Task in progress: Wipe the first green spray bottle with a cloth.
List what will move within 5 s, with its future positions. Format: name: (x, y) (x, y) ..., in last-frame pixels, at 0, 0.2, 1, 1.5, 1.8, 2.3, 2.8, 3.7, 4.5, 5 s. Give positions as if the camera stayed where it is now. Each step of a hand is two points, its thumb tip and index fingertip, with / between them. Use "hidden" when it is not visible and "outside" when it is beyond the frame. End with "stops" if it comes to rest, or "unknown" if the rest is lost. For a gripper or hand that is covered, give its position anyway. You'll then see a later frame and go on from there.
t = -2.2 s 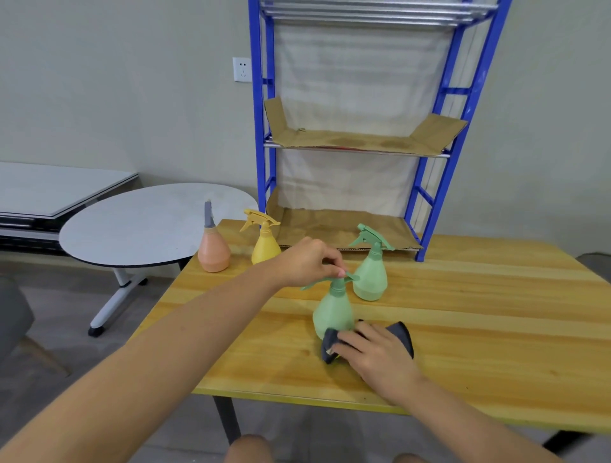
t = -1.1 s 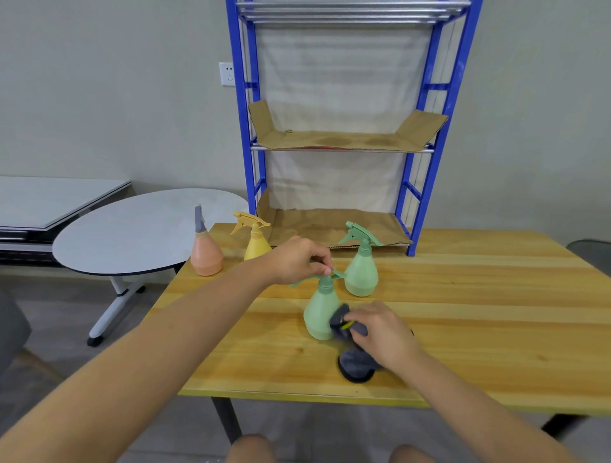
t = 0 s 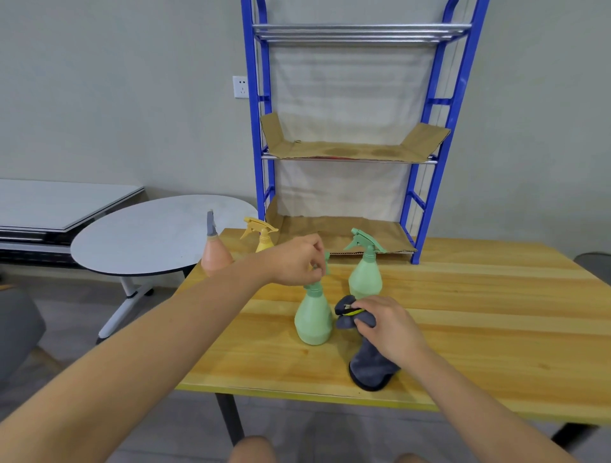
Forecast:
dark gray cloth: (368, 352) (353, 353) (329, 347) (335, 352) (333, 355) (336, 351) (334, 343) (320, 347) (324, 332) (338, 332)
left hand: (319, 274)/(325, 274) (326, 270)/(327, 257) (323, 271)/(324, 262) (322, 272)/(332, 261) (320, 269)/(331, 261) (320, 269)/(330, 263) (321, 268)/(331, 262) (315, 267)/(324, 260) stops
right hand: (357, 319)/(350, 304) (340, 321)/(334, 305) (314, 360)/(299, 348) (328, 321)/(322, 310) (333, 336)/(327, 325) (332, 317)/(325, 306) (335, 315)/(331, 302) (315, 304)/(310, 289) (327, 293)/(320, 284) (338, 294)/(334, 282)

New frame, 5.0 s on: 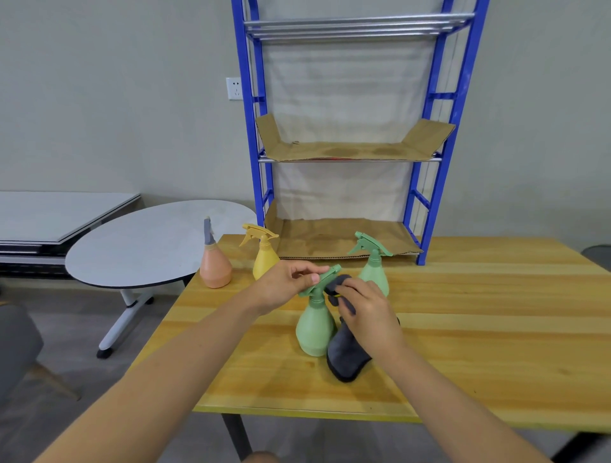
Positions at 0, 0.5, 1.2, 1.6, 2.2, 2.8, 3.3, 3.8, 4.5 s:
green spray bottle: (316, 324) (317, 323) (318, 325) (318, 316) (321, 322) (319, 321) (317, 317) (311, 298) (315, 301)
dark gray cloth: (346, 344) (349, 330) (355, 310) (346, 329) (354, 310) (391, 330) (376, 341) (328, 356) (334, 313)
left hand: (318, 276)/(329, 269) (321, 275)/(331, 268) (314, 330)/(312, 301) (329, 325)/(317, 301) (329, 327)/(319, 306) (330, 288)/(328, 275) (334, 267)/(329, 283) (310, 266)/(312, 268) (303, 264)/(309, 266)
right hand: (344, 302)/(339, 291) (350, 293)/(348, 278) (346, 273)/(340, 253) (337, 281)/(327, 265) (328, 288)/(316, 279) (381, 284)/(367, 276) (367, 296)/(354, 291) (315, 324)/(305, 307) (343, 276)/(344, 261)

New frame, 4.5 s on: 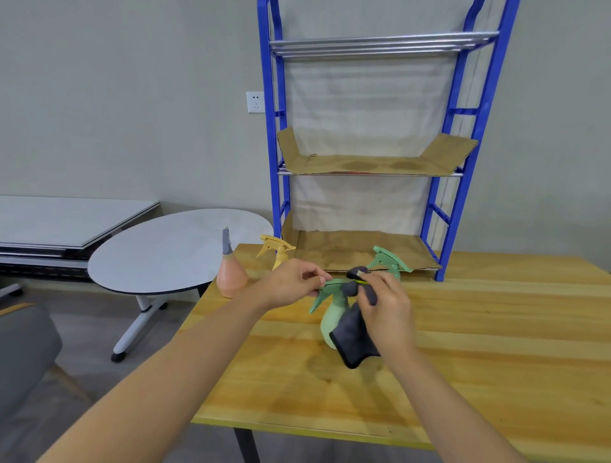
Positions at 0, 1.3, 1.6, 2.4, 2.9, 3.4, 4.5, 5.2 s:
green spray bottle: (333, 316) (330, 324) (338, 325) (345, 315) (343, 309) (338, 305) (330, 300) (332, 303)
dark gray cloth: (352, 329) (331, 354) (357, 355) (386, 375) (364, 384) (361, 366) stops
left hand: (322, 278)/(327, 281) (326, 277)/(333, 281) (328, 277)/(334, 276) (361, 335)/(335, 307) (353, 313)/(347, 315) (353, 315)/(346, 308) (352, 302)/(340, 298) (349, 308)/(339, 297)
right hand: (362, 292)/(363, 277) (332, 317)/(330, 302) (357, 309)/(354, 294) (391, 343)/(386, 320) (377, 349)/(377, 329) (371, 348)/(368, 329) (365, 356)/(353, 341) (369, 351)/(359, 338)

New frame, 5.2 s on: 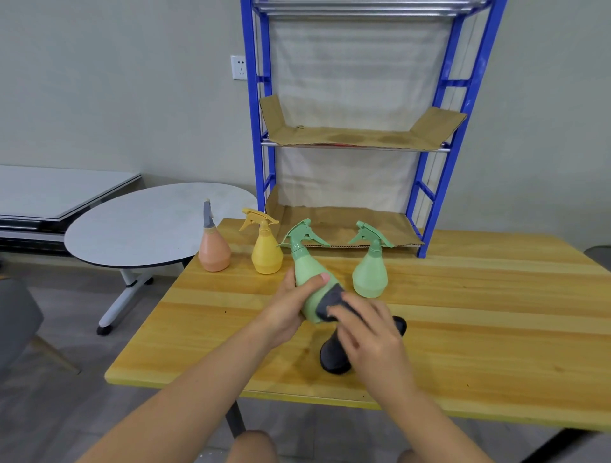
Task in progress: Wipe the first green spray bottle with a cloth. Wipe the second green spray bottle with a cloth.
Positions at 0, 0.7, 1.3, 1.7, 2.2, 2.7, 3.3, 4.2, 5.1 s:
green spray bottle: (311, 276) (316, 270) (314, 285) (311, 280) (312, 280) (305, 281) (276, 279) (205, 266) (211, 270)
dark gray cloth: (338, 337) (335, 334) (342, 333) (330, 328) (330, 325) (336, 343) (328, 343) (300, 323) (416, 329)
left hand: (328, 280)/(320, 270) (328, 271)/(322, 268) (321, 282)/(323, 278) (324, 266)/(326, 283) (310, 258)/(320, 276) (303, 254)/(312, 269) (285, 265)/(280, 267) (224, 286)/(191, 263) (354, 253)/(347, 238)
right hand: (346, 322)/(336, 309) (346, 315)/(339, 302) (346, 315)/(342, 298) (333, 330)/(322, 319) (334, 322)/(325, 311) (345, 309)/(338, 295) (333, 314)/(321, 299) (294, 301)/(282, 287) (413, 302)/(406, 284)

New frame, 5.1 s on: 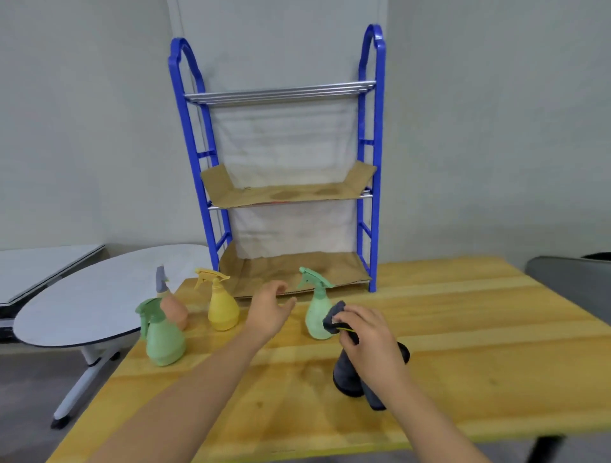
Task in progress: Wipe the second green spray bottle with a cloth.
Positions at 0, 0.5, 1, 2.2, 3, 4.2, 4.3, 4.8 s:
green spray bottle: (319, 311) (318, 314) (285, 365) (275, 364) (277, 365) stops
dark gray cloth: (351, 363) (366, 369) (305, 379) (278, 384) (293, 379) (302, 383) (294, 375) (291, 378)
left hand: (297, 298)/(291, 284) (307, 283)/(316, 281) (280, 316)/(284, 315) (276, 314)/(280, 322) (276, 316)/(277, 325) (277, 315)/(280, 323) (276, 314)/(280, 324) (278, 323)/(282, 310)
right hand: (347, 337)/(337, 321) (361, 343)/(350, 326) (299, 349)/(288, 341) (284, 352)/(276, 337) (289, 352)/(280, 336) (303, 354)/(297, 336) (292, 357)/(284, 340) (299, 339)/(291, 322)

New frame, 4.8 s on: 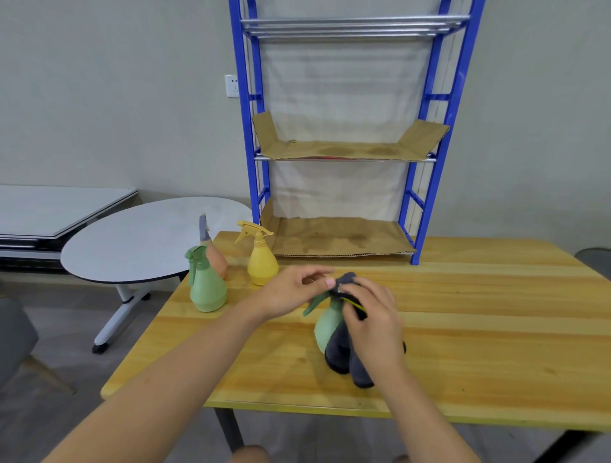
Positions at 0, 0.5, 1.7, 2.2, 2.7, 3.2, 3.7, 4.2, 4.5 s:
dark gray cloth: (344, 341) (359, 327) (351, 352) (352, 349) (358, 352) (354, 353) (355, 349) (354, 339) (358, 337)
left hand: (333, 285)/(334, 272) (322, 299)/(318, 294) (327, 283)/(332, 280) (325, 282)/(332, 280) (322, 279)/(329, 277) stops
right hand: (353, 303)/(347, 286) (351, 284)/(335, 276) (348, 329)/(334, 316) (326, 349)/(316, 347) (344, 374)/(331, 373) (355, 352)/(342, 339) (352, 342)/(352, 326) (353, 339)/(350, 316) (346, 371)/(333, 348)

